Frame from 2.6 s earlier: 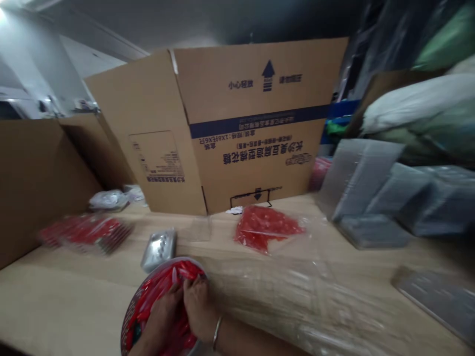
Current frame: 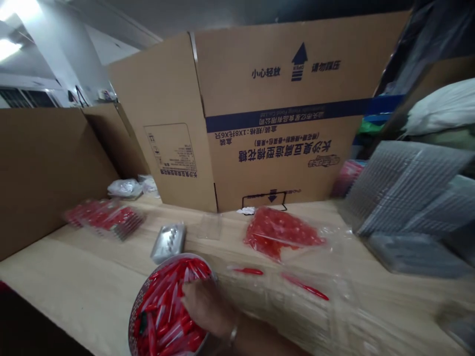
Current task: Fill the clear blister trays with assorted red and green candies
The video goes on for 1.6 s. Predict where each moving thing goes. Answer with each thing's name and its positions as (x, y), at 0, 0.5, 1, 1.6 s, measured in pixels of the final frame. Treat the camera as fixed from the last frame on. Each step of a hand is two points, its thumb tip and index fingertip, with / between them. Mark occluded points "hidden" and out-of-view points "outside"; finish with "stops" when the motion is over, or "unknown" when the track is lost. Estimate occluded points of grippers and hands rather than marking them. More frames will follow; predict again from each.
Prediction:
red plastic stick: hidden hidden (279, 304) outside
right hand: (186, 300)/(184, 303) (193, 285)/(189, 286) (289, 337)/(286, 342) outside/(347, 355)

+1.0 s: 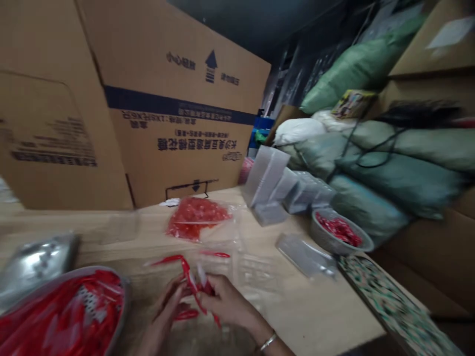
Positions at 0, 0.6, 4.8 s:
red plastic stick: (190, 280) (232, 300) (259, 289)
left hand: (188, 285)/(195, 282) (235, 306)/(231, 310) unknown
right hand: (195, 303)/(193, 308) (245, 310)/(237, 293) (321, 262)/(318, 259)

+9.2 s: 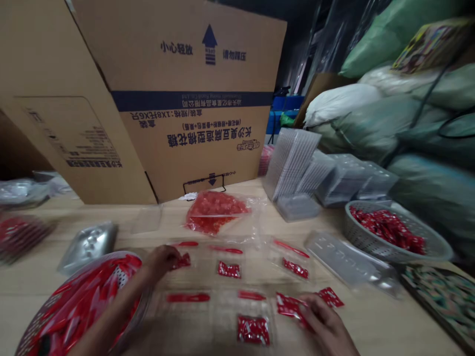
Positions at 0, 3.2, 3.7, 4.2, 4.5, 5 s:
clear blister tray: (145, 220) (141, 219) (279, 294) (315, 313) (315, 322) (326, 338)
left hand: (188, 262)/(186, 266) (149, 219)/(138, 218) unknown

